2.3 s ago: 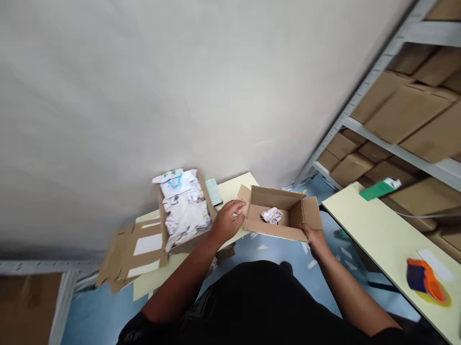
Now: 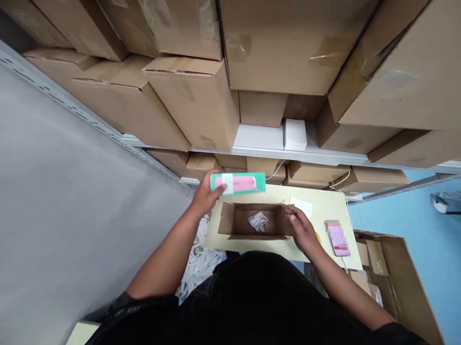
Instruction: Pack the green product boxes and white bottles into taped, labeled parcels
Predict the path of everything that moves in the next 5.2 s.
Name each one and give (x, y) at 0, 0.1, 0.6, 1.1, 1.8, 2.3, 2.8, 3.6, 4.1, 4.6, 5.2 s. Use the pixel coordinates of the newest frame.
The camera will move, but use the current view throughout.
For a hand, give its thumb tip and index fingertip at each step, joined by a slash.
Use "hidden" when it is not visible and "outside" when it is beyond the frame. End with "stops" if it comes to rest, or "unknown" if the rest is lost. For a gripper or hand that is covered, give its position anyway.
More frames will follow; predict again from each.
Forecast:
small cardboard shipping box: (256, 220) (256, 220) (256, 220) (255, 236) outside outside outside outside outside (258, 256) (270, 230)
green product box: (238, 183) (254, 214) (257, 221) (254, 233) (224, 321) outside outside outside outside (257, 253) (271, 229)
crumpled white paper wad: (258, 221) (258, 221) (258, 221) (258, 221) (210, 296) outside outside outside outside (258, 234) hidden
crumpled white paper wad: hidden hidden hidden hidden hidden hidden hidden outside outside (261, 242) (269, 223)
left hand: (225, 186)/(220, 173) (236, 213)/(231, 195) (246, 226)/(241, 208) (236, 233)/(235, 219) outside unknown
right hand: (291, 216)/(286, 209) (282, 215)/(278, 207) (277, 222)/(280, 223) (277, 233)/(277, 234) (238, 271)/(237, 265) outside outside outside (218, 342)/(218, 331) (283, 241)/(283, 234) (300, 230)/(302, 225)

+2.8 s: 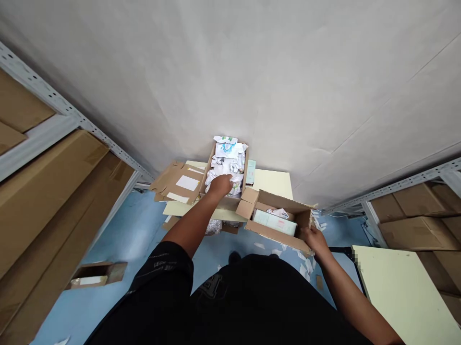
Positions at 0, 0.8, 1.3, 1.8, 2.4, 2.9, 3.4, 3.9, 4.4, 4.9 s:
small cardboard shipping box: (277, 220) (283, 219) (345, 255) outside outside outside outside outside outside outside
green product box: (274, 223) (289, 226) (334, 252) (437, 321) outside outside outside hidden hidden hidden
crumpled white paper wad: (278, 213) (314, 230) (342, 243) (448, 320) hidden hidden hidden hidden hidden hidden
crumpled white paper wad: hidden (285, 216) (334, 255) (421, 319) (439, 330) (439, 330) (439, 330) hidden hidden hidden
left hand: (231, 184)/(231, 178) (278, 221)/(287, 205) (321, 229)/(315, 221) (420, 279)/(418, 275) (451, 307)/(454, 306) (444, 303)/outside outside outside outside outside
right hand: (304, 228)/(300, 231) (309, 228)/(306, 231) (365, 279)/(357, 274) outside outside outside outside outside outside outside

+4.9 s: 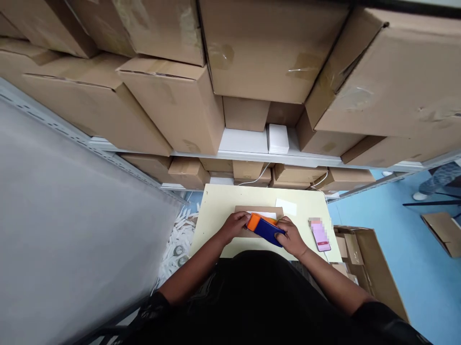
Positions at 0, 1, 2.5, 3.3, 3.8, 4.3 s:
orange and blue tape dispenser: (265, 229) (259, 224) (259, 218) (295, 229) (289, 231) (288, 231)
left hand: (250, 215)/(253, 219) (247, 218)/(248, 219) (252, 235)/(245, 210) stops
right hand: (275, 232)/(280, 237) (261, 224)/(266, 220) (256, 220)/(270, 216) (296, 224)/(303, 230) (284, 235)/(299, 221) (284, 235)/(299, 221)

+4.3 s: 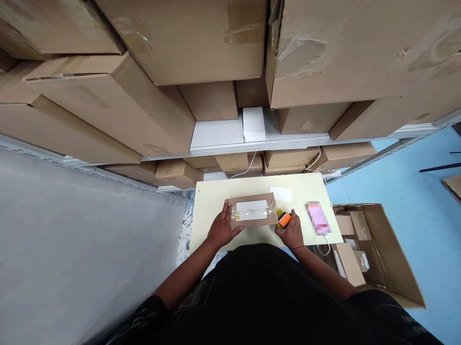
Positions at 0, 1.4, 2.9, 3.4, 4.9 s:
orange and blue tape dispenser: (284, 219) (284, 214) (295, 200) (294, 211) (275, 228)
left hand: (242, 227)/(230, 203) (242, 226)/(231, 203) (243, 226)/(231, 203) (243, 225)/(232, 203) (222, 212)/(226, 207)
right hand: (278, 224)/(291, 209) (281, 222)/(290, 208) (307, 206)/(296, 192) (290, 212)/(288, 208) (282, 204)/(277, 205)

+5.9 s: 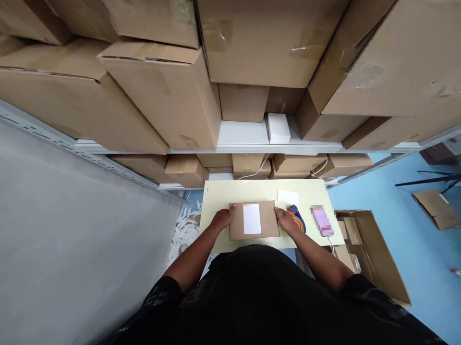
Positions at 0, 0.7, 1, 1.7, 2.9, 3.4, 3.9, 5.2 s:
orange and blue tape dispenser: (297, 219) (305, 215) (333, 201) (310, 234) (289, 257) (285, 227) (286, 256) (281, 244)
right hand: (277, 209)/(275, 215) (302, 218)/(301, 213) (316, 213)/(318, 199) (293, 244)/(299, 233) (278, 253)/(277, 252) (277, 219)/(278, 220) (277, 247)/(274, 245) (277, 236)/(272, 235)

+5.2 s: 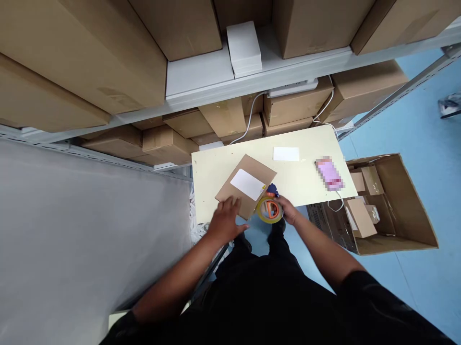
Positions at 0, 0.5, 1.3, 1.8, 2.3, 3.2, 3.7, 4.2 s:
small cardboard shipping box: (246, 186) (242, 177) (231, 176) (238, 189) (229, 181) (231, 184) stops
orange and blue tape dispenser: (269, 205) (278, 213) (277, 195) (261, 209) (271, 218) (295, 207) (298, 184) (296, 186)
left hand: (247, 223)/(241, 195) (246, 203)/(239, 181) (243, 198)/(238, 173) (237, 226)/(241, 195) (241, 208)/(234, 184) (240, 204)/(235, 188) (233, 201)/(229, 189) (220, 205)/(218, 197)
right hand: (271, 197)/(268, 198) (277, 206)/(275, 203) (279, 194)/(277, 192) (261, 201)/(259, 203) (270, 212)/(269, 208) (293, 204)/(296, 198) (301, 180)/(302, 176) (252, 203)/(251, 195)

